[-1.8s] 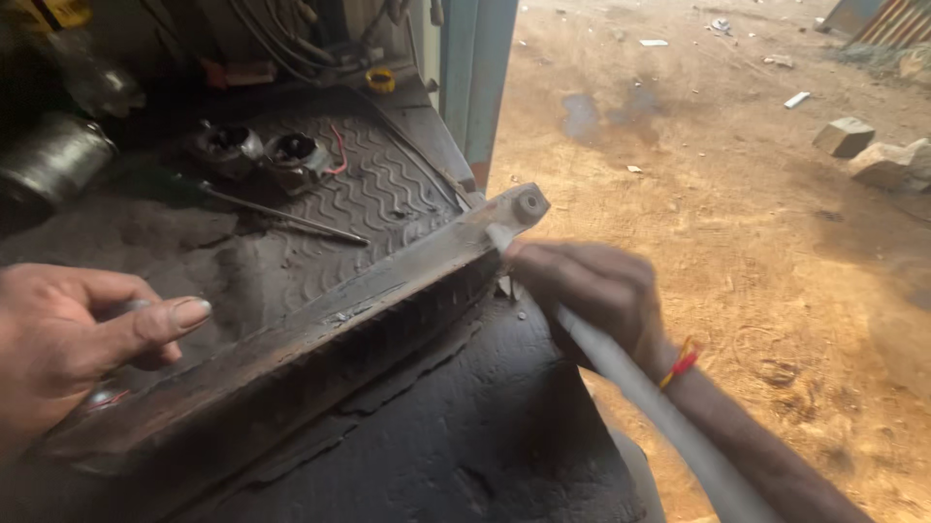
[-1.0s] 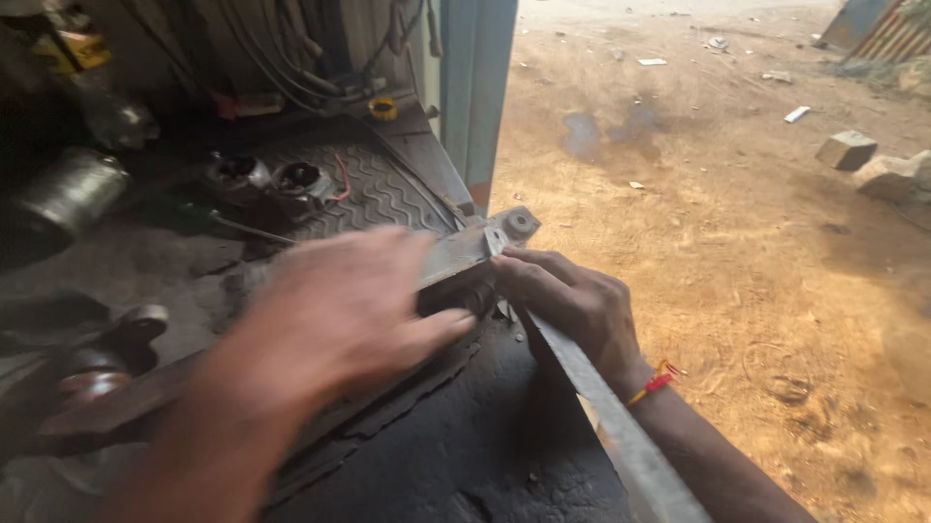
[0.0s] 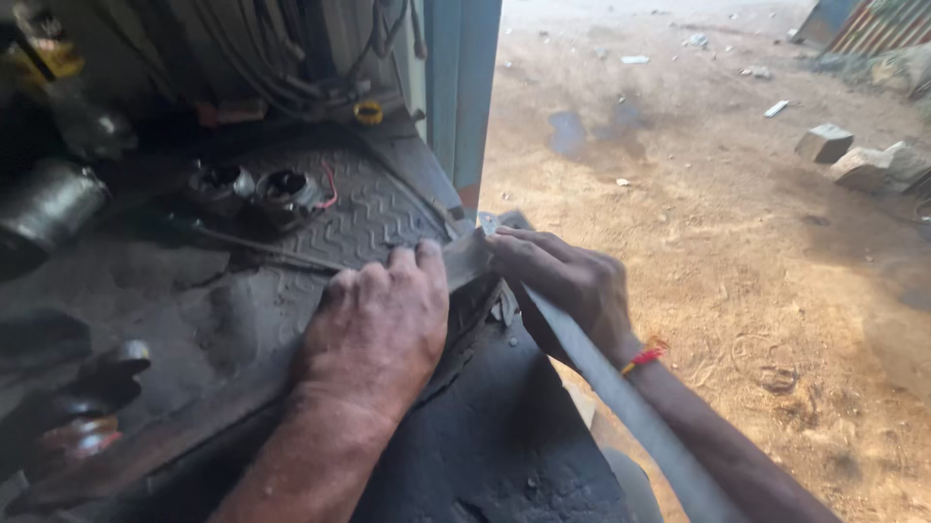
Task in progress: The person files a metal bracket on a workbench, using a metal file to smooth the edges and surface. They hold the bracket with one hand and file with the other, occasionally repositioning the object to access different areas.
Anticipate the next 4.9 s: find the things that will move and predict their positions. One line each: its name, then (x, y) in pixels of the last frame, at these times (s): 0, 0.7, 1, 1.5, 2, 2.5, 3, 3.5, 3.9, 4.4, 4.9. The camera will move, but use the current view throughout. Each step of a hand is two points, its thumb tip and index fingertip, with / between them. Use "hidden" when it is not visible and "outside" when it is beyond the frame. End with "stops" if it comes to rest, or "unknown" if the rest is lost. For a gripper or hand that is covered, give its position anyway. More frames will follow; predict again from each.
long flat metal file blade: (618, 395) (743, 173) (725, 116) (681, 92) (642, 109) (626, 115) (679, 97) (660, 120) (681, 120) (672, 118) (621, 132)
long rusty metal bracket arm: (305, 349) (305, 362) (311, 359) (332, 343) (329, 342) (319, 344) (326, 344) (322, 339) (329, 339) (326, 341) (326, 347)
right hand: (504, 265)/(491, 240) (636, 223)/(618, 194) (720, 100)/(641, 131) (684, 71)/(622, 129) (620, 99)/(589, 125) (662, 80)/(620, 116) (679, 68)/(627, 125) (646, 105)/(605, 157) (673, 108)/(629, 144) (650, 115)/(612, 154) (598, 127)/(566, 178)

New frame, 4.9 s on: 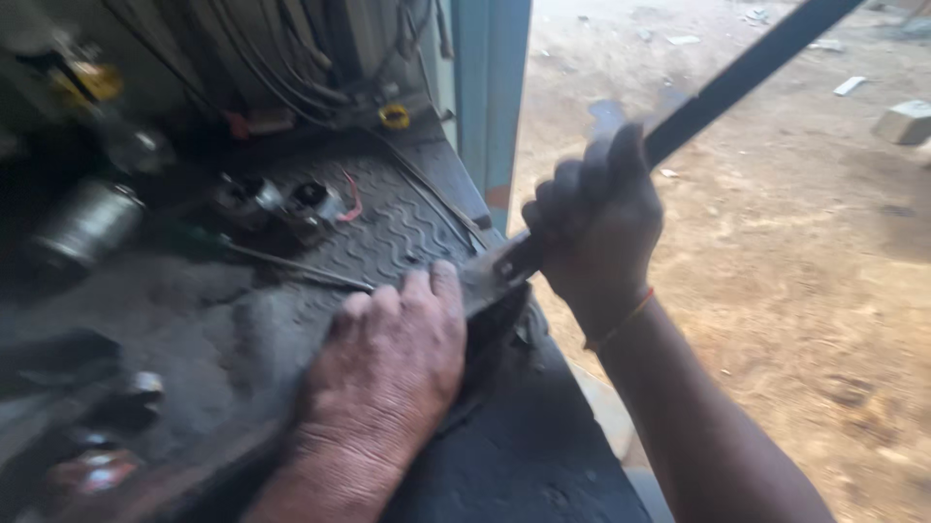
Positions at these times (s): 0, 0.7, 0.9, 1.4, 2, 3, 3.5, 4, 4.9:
long flat metal file blade: (669, 137) (719, 121) (714, 131) (656, 139) (658, 127) (733, 145) (703, 132) (641, 140) (604, 143)
left hand: (439, 309)/(436, 279) (431, 310)/(426, 287) (435, 308)/(435, 287) (439, 310)/(437, 292) (443, 306)/(435, 294) (429, 302)/(422, 302) (433, 303)/(426, 300) (438, 309)/(428, 299) (342, 355)/(341, 365)
right hand: (641, 130)/(603, 189) (709, 101)/(653, 146) (685, 116)/(636, 177) (609, 137)/(571, 177) (617, 132)/(577, 161) (735, 115)/(674, 183) (711, 109)/(653, 200) (641, 110)/(596, 203) (632, 109)/(594, 215)

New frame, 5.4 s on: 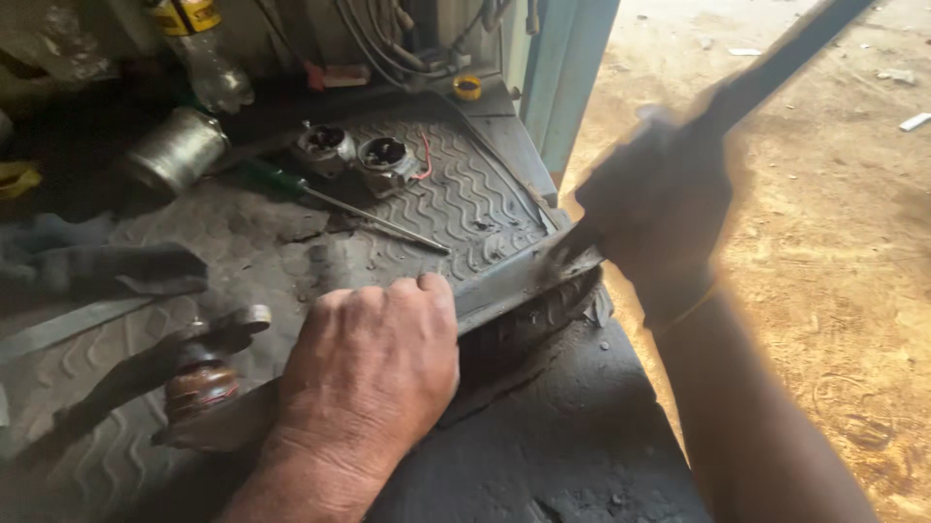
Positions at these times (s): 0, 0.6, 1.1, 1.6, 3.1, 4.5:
long flat metal file blade: (706, 128) (691, 130) (729, 123) (693, 162) (614, 249) (794, 378)
left hand: (431, 301)/(428, 315) (433, 296)/(427, 312) (434, 298)/(427, 312) (424, 310)/(417, 318) (424, 328)/(409, 323) (424, 311)/(417, 317)
right hand: (715, 88)/(662, 169) (706, 100)/(647, 198) (728, 91)/(652, 180) (646, 245)/(579, 256) (556, 357)/(566, 217) (782, 366)/(789, 317)

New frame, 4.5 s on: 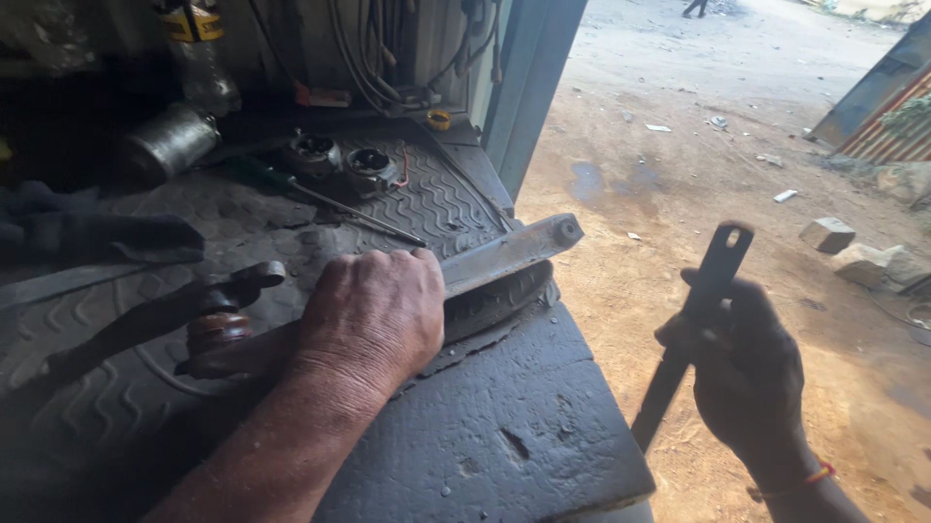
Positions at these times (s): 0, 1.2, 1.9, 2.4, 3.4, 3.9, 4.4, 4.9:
long flat metal file blade: (687, 337) (694, 253) (674, 252) (685, 254) (733, 299) (697, 273) (689, 273) (684, 268)
right hand: (679, 329)/(683, 295) (570, 240)/(576, 253) (548, 254)/(558, 255) (524, 248)/(532, 248) (576, 252)/(594, 252) (567, 234)/(582, 243) (565, 235)/(573, 243) (542, 243)/(556, 247)

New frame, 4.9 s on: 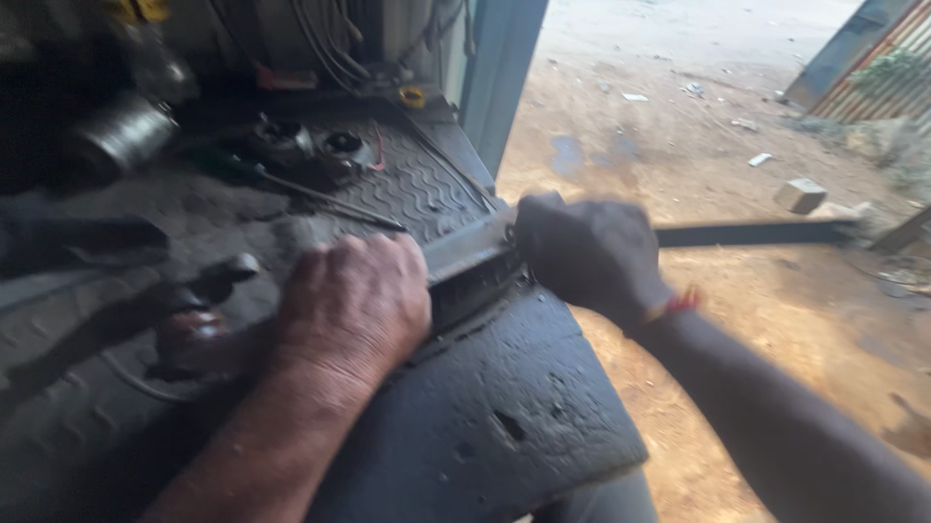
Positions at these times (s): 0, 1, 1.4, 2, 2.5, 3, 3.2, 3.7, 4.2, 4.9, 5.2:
long flat metal file blade: (676, 235) (641, 226) (639, 229) (681, 254) (671, 236) (649, 194) (655, 185) (675, 217) (618, 236) (586, 354) (581, 366)
left hand: (408, 257)/(397, 272) (363, 290)/(352, 295) (358, 291)/(350, 296) (357, 292)/(347, 301) (363, 292)/(345, 301) (369, 295)/(350, 299) (354, 282)/(346, 296) (378, 297)/(345, 297) (385, 303)/(351, 305) (223, 308)/(179, 254) (215, 354)/(195, 318)
right hand: (531, 218)/(546, 222) (461, 247)/(483, 244) (463, 239)/(492, 237) (536, 205)/(566, 214) (523, 226)/(532, 225) (516, 232)/(537, 231) (519, 234)/(518, 229) (517, 220)/(552, 212) (444, 259)/(470, 249) (533, 361)/(537, 335) (531, 356)/(534, 328)

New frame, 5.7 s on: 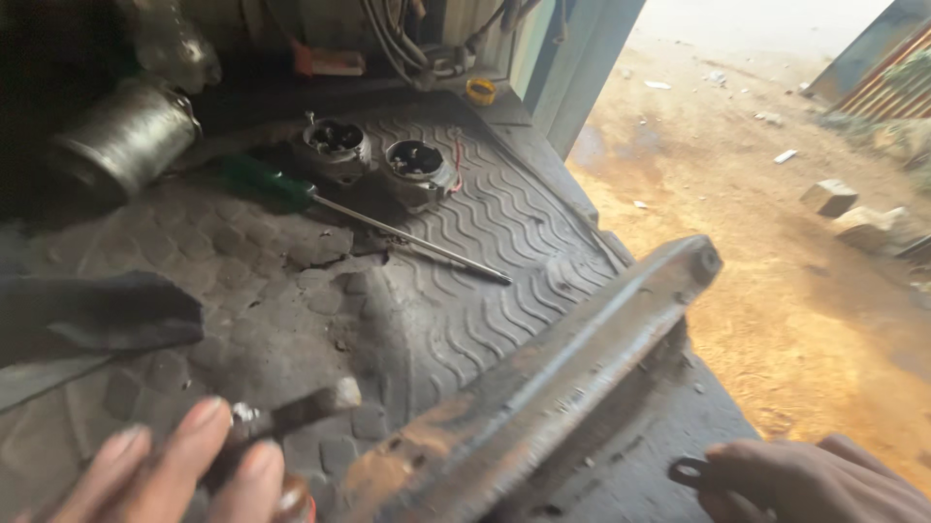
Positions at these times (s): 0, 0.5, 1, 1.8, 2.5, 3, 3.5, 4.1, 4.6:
long flat metal file blade: (771, 487) (871, 487) (854, 478) (896, 507) (922, 371) (903, 369) (895, 354) (872, 357) (871, 355)
long rusty metal bracket arm: (521, 400) (521, 400) (521, 400) (532, 369) (505, 366) (510, 363) (499, 361) (511, 360) (502, 363)
left hand: (292, 489)/(263, 443) (610, 451)/(603, 333) (508, 485)/(434, 469) (674, 348)/(633, 251) (656, 346)/(619, 272) (659, 346)/(616, 293) (655, 351)/(616, 293) (653, 333)/(611, 293) (650, 339)/(605, 298)
right hand: (701, 488)/(706, 453) (687, 463)/(698, 434) (680, 459)/(685, 428) (764, 452)/(775, 444) (722, 272)/(733, 304) (712, 291)/(725, 316) (714, 288)/(717, 305) (704, 267)/(705, 278) (705, 269)/(708, 286)

